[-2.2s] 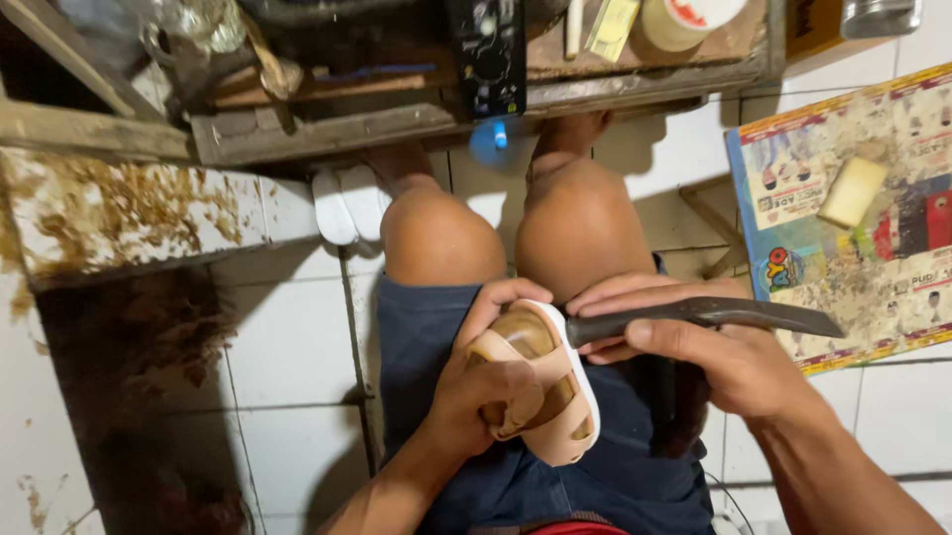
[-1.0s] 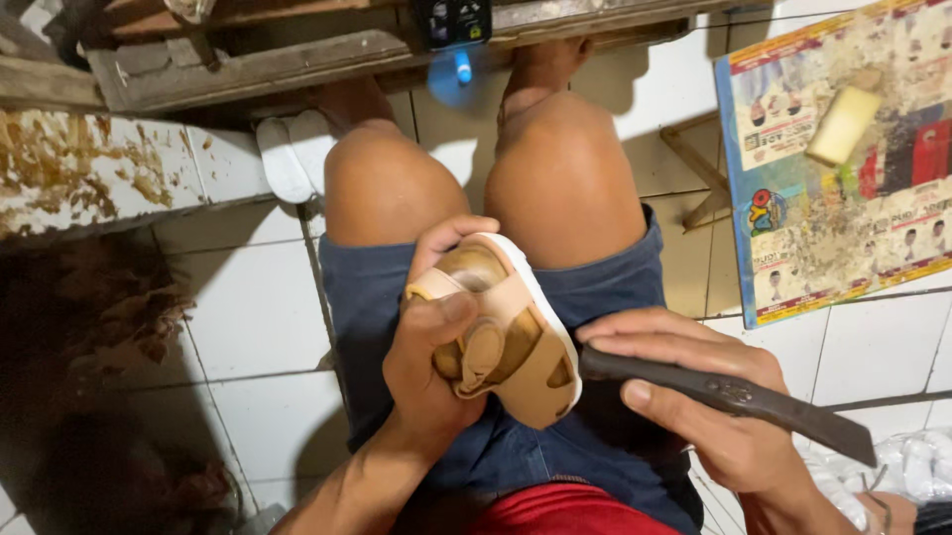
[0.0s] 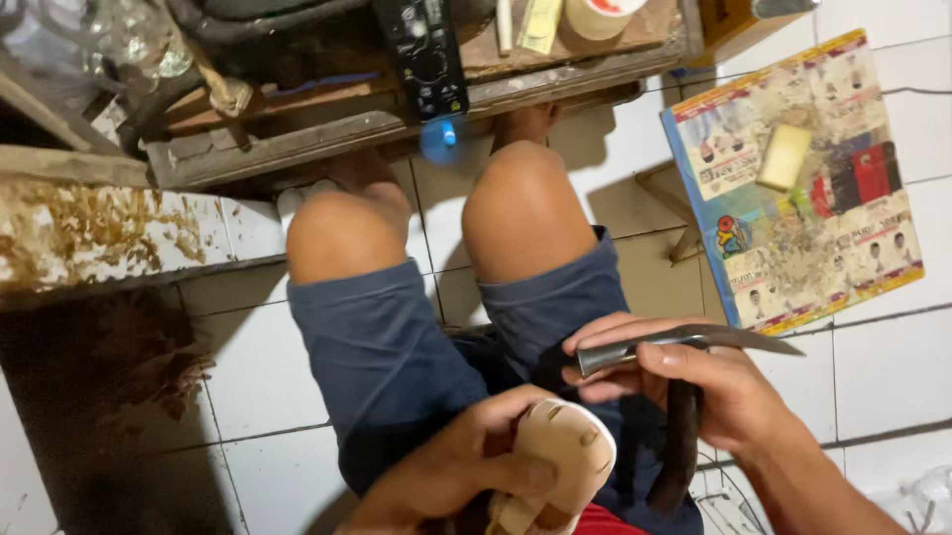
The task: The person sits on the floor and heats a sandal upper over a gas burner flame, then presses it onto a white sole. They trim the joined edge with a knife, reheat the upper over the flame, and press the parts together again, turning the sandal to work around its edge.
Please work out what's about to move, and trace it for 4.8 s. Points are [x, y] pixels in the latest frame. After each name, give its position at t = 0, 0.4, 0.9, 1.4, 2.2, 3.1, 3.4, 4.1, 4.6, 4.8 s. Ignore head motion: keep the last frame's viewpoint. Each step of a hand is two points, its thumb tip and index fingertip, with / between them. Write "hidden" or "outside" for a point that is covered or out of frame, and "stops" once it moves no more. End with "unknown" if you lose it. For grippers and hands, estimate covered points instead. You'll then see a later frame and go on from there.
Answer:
beige child's sandal with white sole: [556, 468] [531, 374] [514, 395] [515, 385] [502, 360] [502, 364] [508, 377] [512, 372] [517, 383] [523, 370]
dark cobbler's hammer: [684, 360] [663, 284] [667, 306] [692, 404] [689, 426] [670, 364] [676, 354] [669, 309] [675, 280] [697, 332]
left hand: [547, 465]/[560, 409] [561, 416]/[536, 356] [524, 373]/[527, 345] [503, 341]/[531, 332] [484, 318]/[523, 328] [496, 331]/[518, 320] [502, 340]/[516, 316] [526, 362]/[524, 325] [536, 362]/[536, 332] [549, 379]/[535, 340]
right hand: [659, 345]/[593, 345] [623, 330]/[584, 330] [604, 345]/[571, 323] [608, 411]/[581, 378] [611, 413]/[590, 385] [603, 387]/[573, 361] [606, 384]/[576, 358] [618, 333]/[576, 317] [614, 341]/[571, 313] [623, 364]/[588, 339]

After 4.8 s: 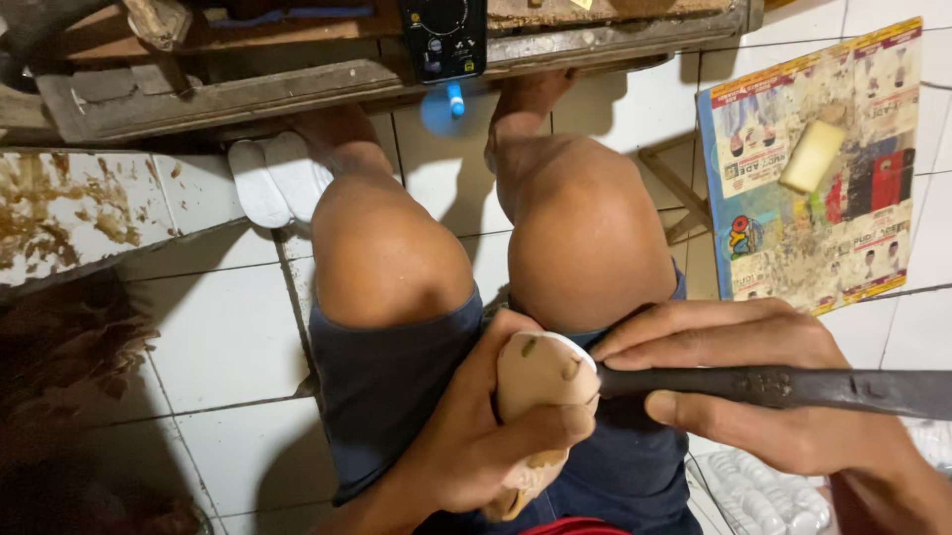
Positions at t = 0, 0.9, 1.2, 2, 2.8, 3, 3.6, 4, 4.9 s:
beige child's sandal with white sole: [544, 401] [581, 410] [571, 396] [454, 393] [469, 279] [464, 271] [465, 288] [461, 302] [520, 310]
dark cobbler's hammer: [759, 386] [766, 305] [777, 293] [746, 369] [730, 461] [717, 442] [715, 414] [724, 402] [752, 359]
left hand: [578, 419]/[555, 362] [615, 445]/[580, 370] [599, 444]/[568, 377] [458, 480]/[332, 229] [481, 266]/[397, 204] [481, 264]/[402, 207] [502, 295]/[369, 210] [526, 327]/[368, 250] [576, 336]/[472, 234]
right hand: [666, 410]/[623, 373] [671, 390]/[623, 367] [683, 369]/[629, 357] [719, 335]/[639, 305] [639, 381]/[615, 321] [627, 378]/[613, 320] [645, 384]/[601, 335] [650, 387]/[606, 345] [643, 366]/[612, 326]

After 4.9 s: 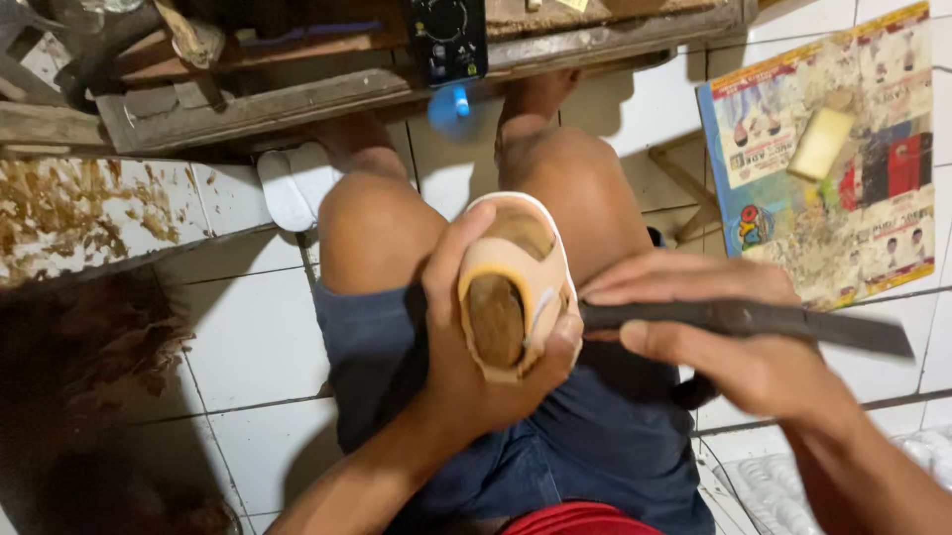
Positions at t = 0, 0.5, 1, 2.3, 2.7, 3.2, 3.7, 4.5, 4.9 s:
beige child's sandal with white sole: [515, 285] [503, 336] [508, 332] [513, 352] [516, 332] [607, 366] [620, 353] [608, 452] [649, 408]
dark cobbler's hammer: [732, 321] [724, 363] [722, 361] [721, 343] [730, 303] [747, 241] stops
left hand: [569, 311]/[467, 214] [478, 318]/[466, 238] [501, 335]/[492, 244] [537, 364]/[529, 276] [558, 400]/[545, 274] [678, 485]/[603, 274] [686, 448]/[608, 260] outside/[639, 411] [612, 406]/[594, 279]
right hand: [638, 342]/[609, 307] [665, 364]/[616, 335] [637, 367]/[608, 342] [634, 355]/[600, 326] [648, 333]/[609, 310] [729, 226]/[756, 203] [623, 440]/[672, 339] outside/[594, 353] [615, 475]/[694, 396]

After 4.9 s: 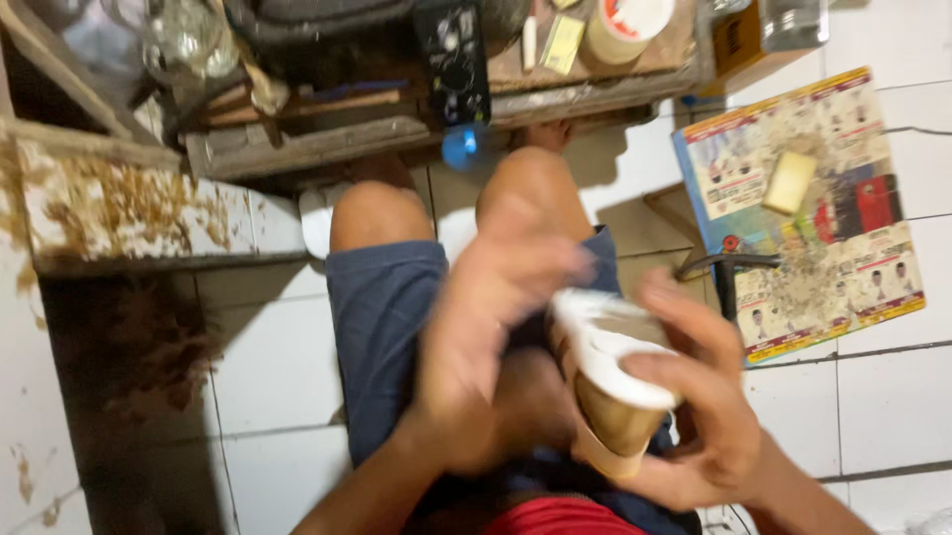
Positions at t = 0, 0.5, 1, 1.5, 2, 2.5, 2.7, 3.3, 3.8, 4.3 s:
beige child's sandal with white sole: [613, 374] [606, 241] [589, 277] [576, 354] [566, 345] [562, 340] [562, 344] [578, 353] [575, 357] [627, 302]
left hand: [568, 347]/[563, 265] [616, 277]/[614, 186] [592, 302]/[578, 227] [521, 299]/[588, 250] [590, 369]/[541, 282] [577, 347]/[502, 322] [575, 344]/[506, 318] [584, 387]/[520, 335] [564, 391]/[499, 339] [603, 381]/[548, 275]
right hand: [588, 443]/[644, 355] [619, 254]/[620, 153] [606, 291]/[595, 211] [625, 411]/[582, 287] [577, 385]/[627, 344] [564, 380]/[606, 336] [567, 385]/[610, 344] [608, 379]/[625, 355] [623, 381]/[616, 366] [661, 354]/[688, 301]

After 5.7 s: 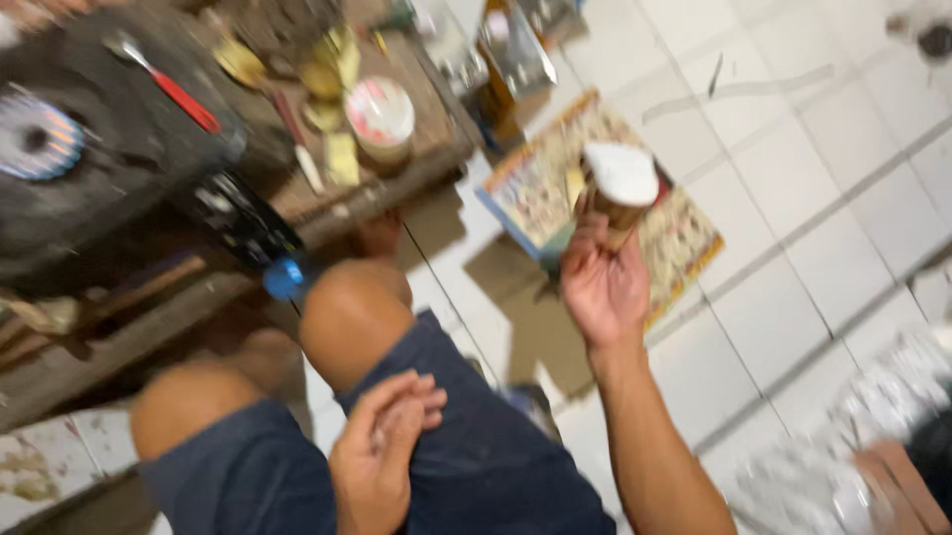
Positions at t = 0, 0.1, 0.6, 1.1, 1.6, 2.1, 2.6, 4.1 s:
beige child's sandal with white sole: [616, 190] [594, 182] [519, 225] [401, 384] [376, 397] [275, 442] [253, 472] hidden
left hand: [412, 410]/[412, 379] [409, 404]/[407, 370] [415, 393]/[416, 365] [469, 455]/[364, 326] [416, 459]/[317, 393] [294, 483]/[270, 386] [249, 532]/[157, 442] unknown
right hand: [634, 222]/[594, 206] [613, 210]/[565, 193] [560, 253]/[496, 247] [450, 372]/[386, 379] [414, 407]/[370, 413] [364, 439]/[336, 364] [312, 438]/[269, 413] [197, 380]/[174, 360]

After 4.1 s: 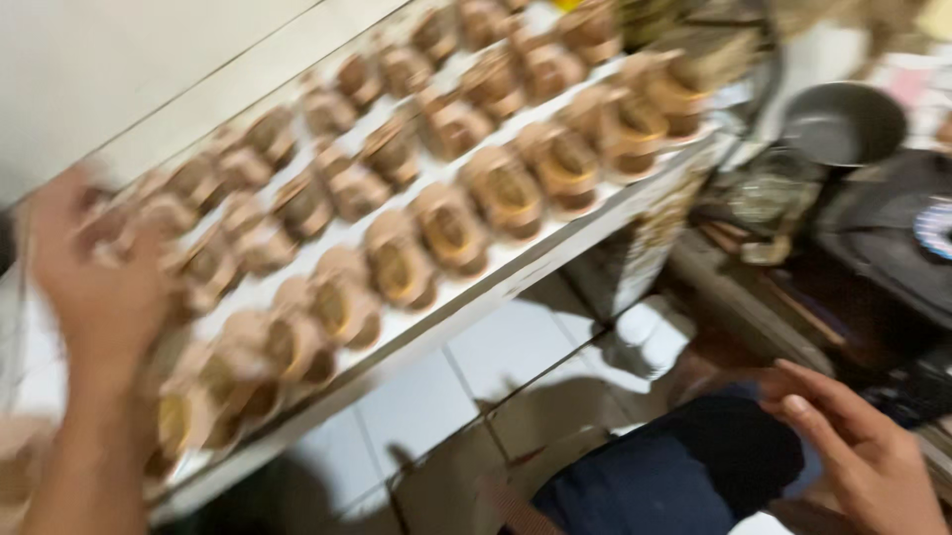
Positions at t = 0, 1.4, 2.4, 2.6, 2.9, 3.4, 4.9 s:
white sandal sole: [640, 339] [640, 339] [640, 339] [656, 335] [648, 348] [628, 363] outside
left hand: [155, 225]/[105, 190] outside [698, 363]/[688, 327] [708, 375]/[683, 334] [682, 337]/[671, 339] [651, 357]/[664, 358] outside
right hand: [794, 406]/[790, 377] outside/[951, 464] outside outside outside outside outside

